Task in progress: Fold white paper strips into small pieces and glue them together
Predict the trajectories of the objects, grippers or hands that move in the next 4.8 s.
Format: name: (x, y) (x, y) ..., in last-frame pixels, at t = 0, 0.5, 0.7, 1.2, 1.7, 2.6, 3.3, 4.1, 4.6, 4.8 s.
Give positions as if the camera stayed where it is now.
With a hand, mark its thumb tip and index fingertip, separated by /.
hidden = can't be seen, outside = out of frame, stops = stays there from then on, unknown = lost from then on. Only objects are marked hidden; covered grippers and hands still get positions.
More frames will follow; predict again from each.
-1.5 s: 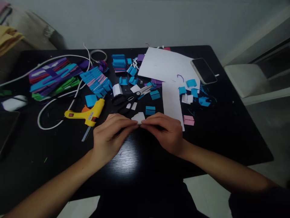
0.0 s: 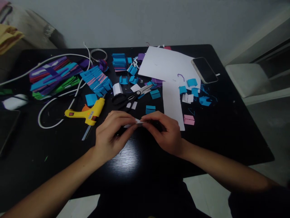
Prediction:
folded white paper strip: (137, 124) (136, 128) (135, 131) (136, 134) (138, 135) (138, 136) (139, 137) (141, 142) (138, 138) (138, 139)
left hand: (135, 125)/(139, 124) (137, 126)/(137, 122) (137, 127)/(138, 126) (137, 127)/(138, 127) (138, 131)/(138, 128) (137, 129)/(139, 127) (138, 131)/(140, 129) (141, 134)/(142, 134) (138, 129)/(137, 130) (138, 129)/(137, 130)
right hand: (145, 124)/(141, 121) (142, 123)/(143, 122) (142, 125)/(142, 122) (142, 124)/(142, 124) (141, 124)/(141, 124) (141, 125)/(140, 121) (142, 124)/(140, 124) (142, 126)/(142, 128) (144, 122)/(145, 125) (144, 124)/(144, 125)

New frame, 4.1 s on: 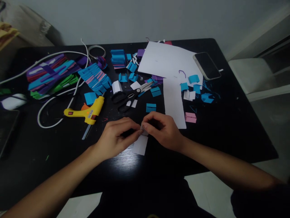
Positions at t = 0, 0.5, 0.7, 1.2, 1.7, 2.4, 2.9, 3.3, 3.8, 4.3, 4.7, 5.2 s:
folded white paper strip: (141, 140) (139, 137) (139, 137) (138, 138) (138, 146) (136, 143) (135, 143) (136, 143) (138, 131) (138, 111) (142, 109) (131, 116)
left hand: (141, 132)/(142, 133) (138, 127)/(137, 128) (138, 128)/(138, 128) (138, 128)/(137, 130) (138, 130)/(137, 133) (135, 126)/(134, 130) (134, 127)/(134, 131) (135, 126)/(135, 130) (132, 120)/(134, 121) (134, 122)/(139, 118) (135, 123)/(132, 112) (140, 130)/(138, 130)
right hand: (142, 124)/(142, 127) (145, 120)/(145, 123) (144, 122)/(145, 124) (143, 123)/(144, 124) (141, 131)/(142, 132) (143, 128)/(144, 129) (142, 129)/(144, 129) (142, 130)/(144, 129) (144, 121)/(147, 123) (142, 125)/(147, 118) (141, 126)/(149, 108) (145, 121)/(149, 111)

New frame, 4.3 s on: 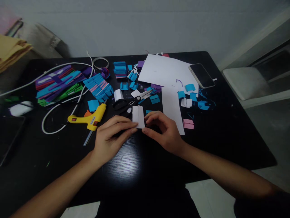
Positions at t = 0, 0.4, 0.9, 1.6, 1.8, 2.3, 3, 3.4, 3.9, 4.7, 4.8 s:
folded white paper strip: (138, 117) (142, 116) (132, 123) (131, 129) (133, 125) (134, 129) (137, 141) (143, 146) (144, 144) (140, 141) (140, 141)
left hand: (134, 129)/(139, 124) (135, 129)/(133, 119) (140, 136)/(138, 136) (137, 133)/(138, 134) (133, 129)/(130, 117) (134, 131)/(135, 125) (144, 163)/(142, 125) (142, 146)/(146, 131) (138, 137)/(142, 132) (136, 134)/(137, 129) (135, 134)/(137, 130)
right hand: (142, 131)/(147, 125) (141, 132)/(149, 115) (144, 127)/(148, 118) (143, 129)/(143, 122) (144, 126)/(145, 116) (143, 129)/(144, 119) (144, 130)/(140, 125) (142, 133)/(140, 129) (140, 134)/(143, 130) (143, 130)/(144, 126) (143, 130)/(144, 127)

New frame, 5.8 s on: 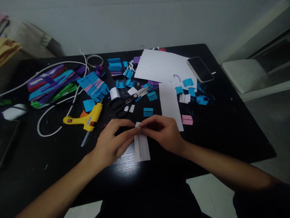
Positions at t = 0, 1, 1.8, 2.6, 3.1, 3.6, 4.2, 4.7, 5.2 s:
folded white paper strip: (141, 144) (144, 145) (142, 145) (143, 141) (142, 143) (138, 152) (136, 144) stops
left hand: (132, 134)/(139, 129) (136, 138)/(138, 133) (136, 139)/(140, 134) (135, 138)/(137, 135) (131, 135)/(134, 137) (137, 144)/(137, 139) (135, 136)/(135, 131) (133, 137)/(135, 133) (131, 135)/(134, 133)
right hand: (138, 132)/(140, 127) (138, 135)/(138, 127) (143, 135)/(138, 130) (143, 144)/(144, 140) (143, 138)/(145, 138) (141, 143)/(141, 144) (140, 137)/(140, 132) (140, 136)/(139, 134) (139, 136)/(137, 131)

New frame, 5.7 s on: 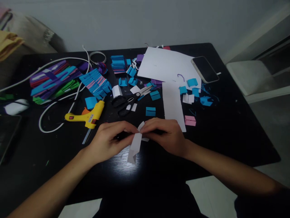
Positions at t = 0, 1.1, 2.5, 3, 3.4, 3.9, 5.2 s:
folded white paper strip: (136, 144) (137, 144) (137, 155) (137, 161) (138, 158) (142, 141) (137, 157)
left hand: (136, 136)/(137, 133) (136, 138)/(135, 132) (138, 146)/(140, 149) (139, 149)/(139, 151) (139, 145)/(140, 148) (133, 141)/(136, 139) (137, 150)/(137, 150)
right hand: (143, 136)/(140, 134) (143, 143)/(139, 137) (142, 146)/(140, 143) (141, 149)/(138, 147) (142, 146)/(140, 144) (146, 139)/(148, 136) (144, 149)/(142, 150)

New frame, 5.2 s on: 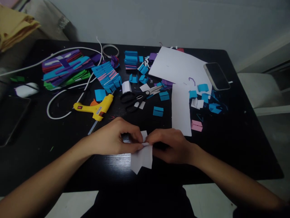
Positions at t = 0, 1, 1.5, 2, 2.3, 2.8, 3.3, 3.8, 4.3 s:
folded white paper strip: (142, 154) (144, 154) (143, 155) (148, 138) (148, 134) (149, 123) (149, 124) (147, 122) (146, 128)
left hand: (143, 148)/(143, 147) (144, 146)/(143, 149) (145, 147)/(144, 151) (127, 141)/(146, 138) (142, 136)/(142, 134) (147, 127)/(143, 119) (149, 128)/(146, 122) (149, 126)/(144, 120) (134, 127)/(145, 129)
right hand: (149, 147)/(148, 148) (148, 148)/(147, 146) (147, 150)/(146, 147) (151, 139)/(153, 134) (150, 137)/(152, 133) (149, 131)/(152, 119) (150, 129)/(152, 122) (151, 125)/(156, 113) (157, 121)/(152, 132)

